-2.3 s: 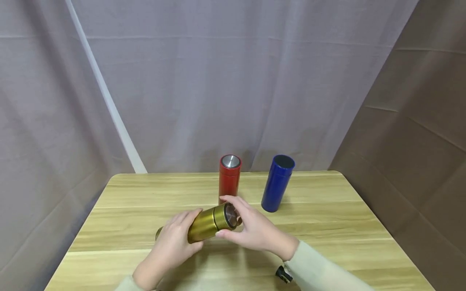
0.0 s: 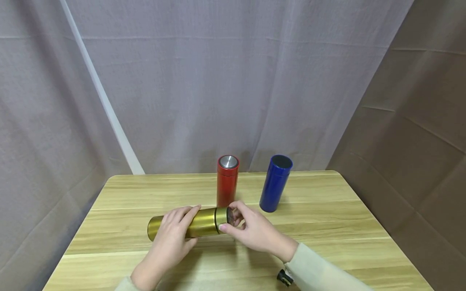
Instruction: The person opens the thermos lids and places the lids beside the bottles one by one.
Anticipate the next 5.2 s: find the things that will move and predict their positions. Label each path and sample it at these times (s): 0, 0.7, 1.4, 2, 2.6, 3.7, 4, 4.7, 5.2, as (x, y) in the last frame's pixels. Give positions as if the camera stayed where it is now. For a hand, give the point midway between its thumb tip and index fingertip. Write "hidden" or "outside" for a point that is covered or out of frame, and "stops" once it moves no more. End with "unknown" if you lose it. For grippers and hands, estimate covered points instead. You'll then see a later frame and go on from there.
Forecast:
gold thermos lid: (224, 219) (225, 217) (227, 221) (225, 221) (227, 223) stops

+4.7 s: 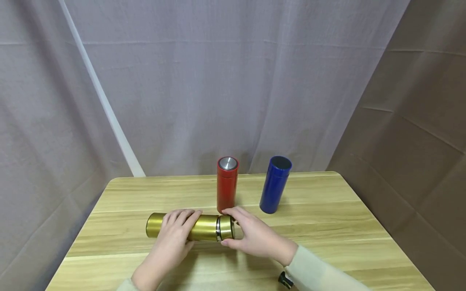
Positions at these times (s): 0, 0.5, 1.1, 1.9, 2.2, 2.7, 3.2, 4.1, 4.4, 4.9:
gold thermos bottle: (183, 226) (183, 227) (183, 223) (179, 203) (178, 199) (179, 195) (177, 193) stops
gold thermos lid: (226, 227) (228, 226) (234, 220) (225, 220) (218, 226) (208, 235) (202, 238) stops
left hand: (207, 225) (206, 225) (201, 220) (192, 197) (191, 194) (191, 191) stops
right hand: (229, 225) (231, 223) (237, 217) (229, 217) (223, 223) (214, 233) (209, 238) (208, 238) (207, 237) (210, 229)

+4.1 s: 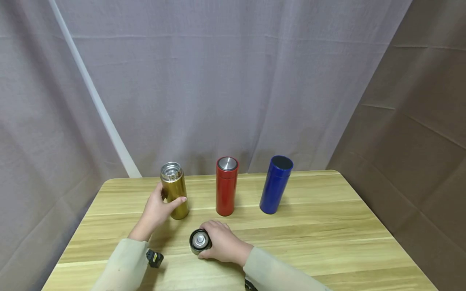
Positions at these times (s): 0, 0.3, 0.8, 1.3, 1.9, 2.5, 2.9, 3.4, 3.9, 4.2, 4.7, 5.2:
red thermos bottle: (226, 194) (226, 194) (226, 194) (226, 194) (226, 194) (226, 194) (226, 194) (226, 195) (226, 201) (225, 203) (217, 209) (206, 218)
red thermos lid: (227, 167) (227, 167) (227, 167) (227, 167) (227, 167) (227, 167) (227, 167) (227, 168) (229, 182) (232, 182) (235, 188) (237, 201)
left hand: (188, 190) (188, 190) (186, 191) (187, 208) (204, 210) (223, 198) (227, 191) (232, 189) (234, 195) (235, 196) (234, 205) (222, 213)
right hand: (207, 241) (206, 240) (210, 232) (239, 211) (245, 201) (245, 184) (240, 172) (237, 170) (233, 182) (235, 183) (238, 190) (242, 197)

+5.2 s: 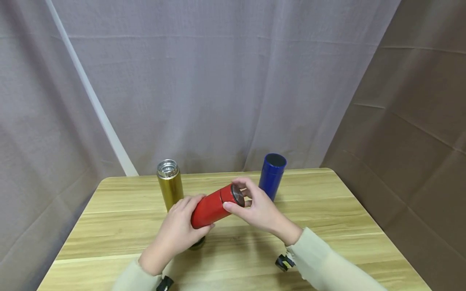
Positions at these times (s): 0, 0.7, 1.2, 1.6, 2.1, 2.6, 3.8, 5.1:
red thermos bottle: (202, 214) (193, 216) (198, 223) (197, 223) (197, 224) (199, 226) (191, 221) (189, 222)
red thermos lid: (232, 197) (233, 204) (234, 207) (234, 207) (235, 207) (231, 208) (229, 209) (227, 213)
left hand: (217, 209) (214, 212) (217, 219) (218, 221) (218, 222) (217, 224) (210, 217) (209, 218)
right hand: (236, 193) (235, 200) (235, 204) (236, 206) (236, 208) (230, 207) (234, 205) (231, 212)

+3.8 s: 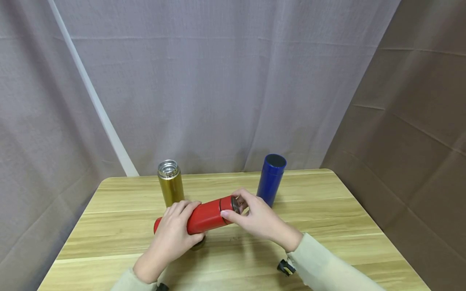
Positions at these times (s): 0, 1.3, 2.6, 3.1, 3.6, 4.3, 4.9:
right hand: (234, 205) (232, 212) (230, 215) (231, 216) (232, 210) (230, 214) (232, 211)

